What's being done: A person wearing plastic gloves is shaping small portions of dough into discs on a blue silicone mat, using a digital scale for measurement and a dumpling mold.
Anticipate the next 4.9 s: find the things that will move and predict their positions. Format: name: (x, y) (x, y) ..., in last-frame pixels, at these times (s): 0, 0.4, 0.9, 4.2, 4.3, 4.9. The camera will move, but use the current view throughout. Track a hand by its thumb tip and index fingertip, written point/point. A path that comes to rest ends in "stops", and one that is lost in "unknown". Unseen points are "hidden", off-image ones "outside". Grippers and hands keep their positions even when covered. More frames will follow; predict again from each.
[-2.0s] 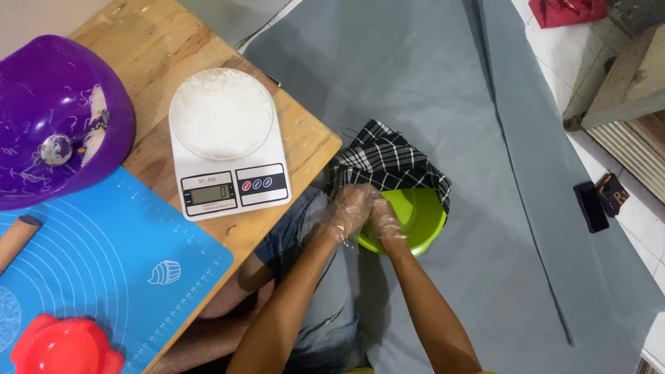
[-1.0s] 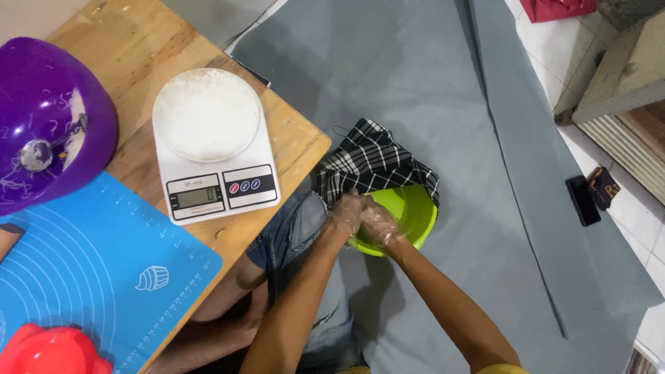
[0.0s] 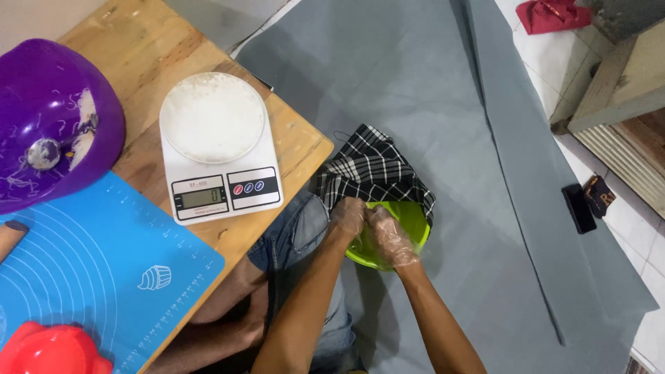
yellow dough portion: hidden hidden (392, 235) (206, 127) stops
right hand: (365, 217)/(362, 210) (370, 227)/(368, 221) (376, 254)/(384, 223) (369, 216)/(371, 208) (373, 228)/(373, 223) (348, 221)/(347, 220)

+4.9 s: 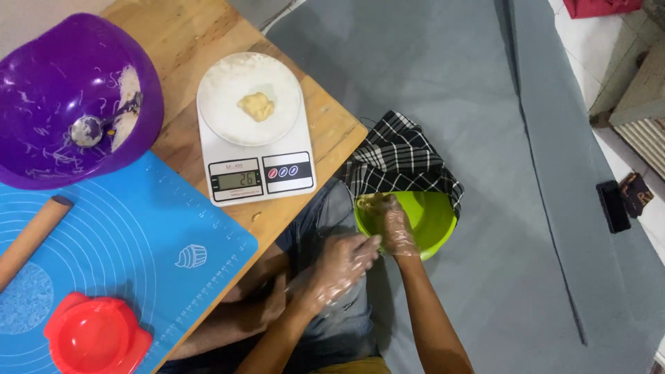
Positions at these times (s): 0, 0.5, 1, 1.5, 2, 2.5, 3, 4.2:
small yellow dough piece: hidden hidden hidden (378, 176) (242, 131) (239, 125) stops
left hand: (377, 243)/(374, 249) (380, 209)/(381, 212) (384, 225)/(378, 218) (386, 230)/(381, 213) (391, 253)/(391, 242) (380, 248)/(389, 241) (379, 246)/(384, 246) (383, 206)/(382, 205)
right hand: (375, 209)/(374, 207) (378, 217)/(379, 210) (385, 215)/(379, 215) (373, 191)/(373, 172) (236, 134)/(223, 127) (277, 159)/(248, 147) (391, 201)/(389, 197) (380, 212)/(381, 207)

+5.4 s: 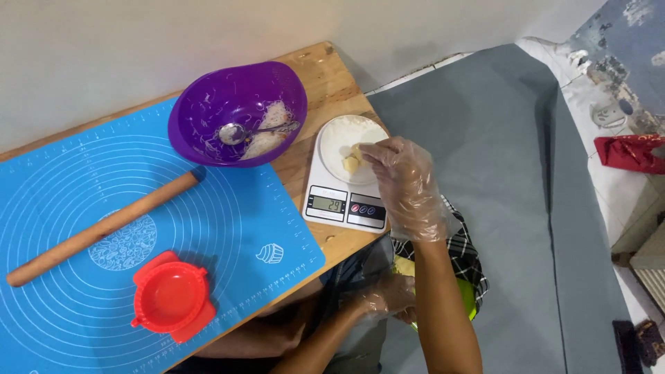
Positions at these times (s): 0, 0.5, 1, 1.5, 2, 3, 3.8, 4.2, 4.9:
black checkered cloth: (461, 255) (461, 255) (461, 255) (461, 255) (486, 220) (491, 253) (462, 264) stops
green plastic bowl: (452, 293) (452, 293) (452, 293) (436, 292) (445, 266) (455, 272) hidden hidden hidden
left hand: (429, 309)/(429, 303) (422, 294)/(422, 309) (424, 302)/(427, 298) (422, 259)/(428, 247) (423, 210)/(421, 213) (477, 327)/(476, 324) outside (404, 373)/(402, 371) (335, 357)/(339, 352)
right hand: (365, 154)/(365, 148) (370, 152)/(373, 150) (450, 232)/(454, 229) (449, 319)/(465, 325) (468, 293)/(478, 291) (517, 297)/(512, 290) (511, 302)/(523, 303) (401, 190)/(417, 168) (362, 181)/(339, 160)

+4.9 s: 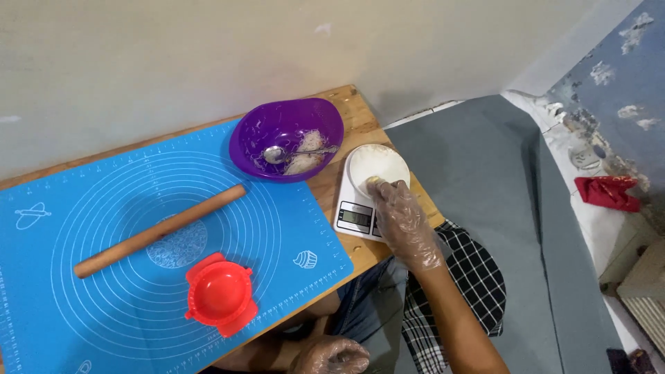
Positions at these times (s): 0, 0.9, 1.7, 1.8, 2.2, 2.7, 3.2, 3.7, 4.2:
yellow dough portion: (374, 183) (341, 197) (149, 180) (157, 182) (142, 188) (138, 189) (144, 198) (153, 196) (140, 187)
left hand: (365, 360)/(367, 356) outside/(282, 362) (101, 167)/(136, 169) (121, 177)/(137, 169) (116, 179)/(141, 179) (144, 194)/(150, 180) (137, 199)/(149, 187) (125, 184)/(138, 179) (133, 187)/(140, 177)
right hand: (387, 201)/(369, 182) (324, 209)/(327, 189) (124, 191)/(135, 197) (139, 190)/(130, 193) (133, 202)/(126, 175) (137, 213)/(119, 181) (131, 222)/(117, 181) (138, 199)/(131, 186) (122, 212)/(114, 171)

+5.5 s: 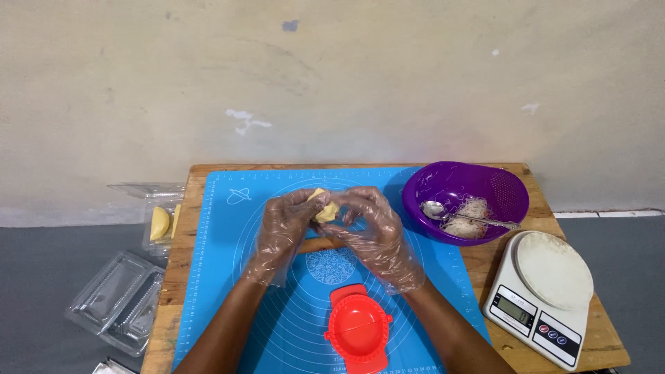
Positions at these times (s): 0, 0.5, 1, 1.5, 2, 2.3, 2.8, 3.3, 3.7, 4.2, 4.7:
yellow dough portion: (324, 206) (329, 203) (323, 203) (335, 207) (337, 203) (329, 206) (348, 211) (328, 208) (332, 205) (342, 205) (327, 204)
left hand: (329, 196)/(326, 191) (340, 197)/(338, 191) (332, 196)/(329, 190) (332, 189)/(339, 183) (346, 214)/(342, 191) (329, 206)/(330, 192) (331, 212)/(345, 191) (336, 206)/(334, 193) (337, 213)/(328, 194) (358, 213)/(347, 196) (332, 197)/(330, 193)
right hand: (319, 227)/(333, 196) (327, 214)/(342, 193) (319, 217)/(335, 193) (330, 211)/(334, 200) (349, 200)/(344, 210) (328, 212)/(334, 204) (344, 208)/(349, 197) (340, 206)/(341, 197) (333, 218)/(336, 196) (340, 209)/(344, 203) (331, 215)/(338, 192)

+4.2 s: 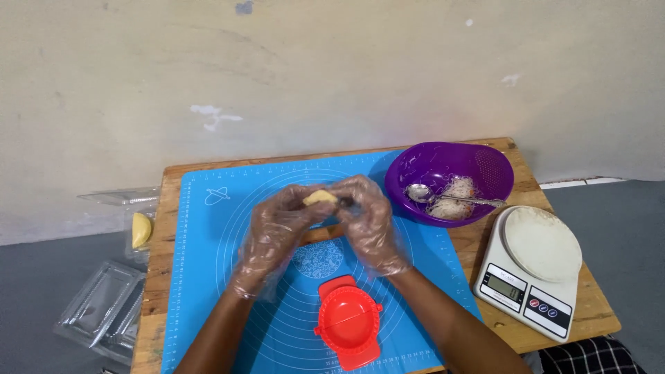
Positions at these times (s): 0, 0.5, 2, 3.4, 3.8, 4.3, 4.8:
yellow dough portion: (320, 197) (304, 198) (313, 206) (314, 198) (314, 206) (318, 197) (316, 199)
left hand: (336, 205)/(325, 188) (310, 189)/(308, 185) (315, 182)/(326, 197) (316, 189)/(323, 206) (308, 191)/(317, 214) (313, 191)/(312, 184) (316, 187)/(322, 188)
right hand: (318, 202)/(322, 195) (308, 209)/(313, 185) (319, 205)/(322, 191) (302, 215)/(314, 185) (308, 216)/(314, 189) (326, 195)/(322, 199) (310, 205)/(326, 177)

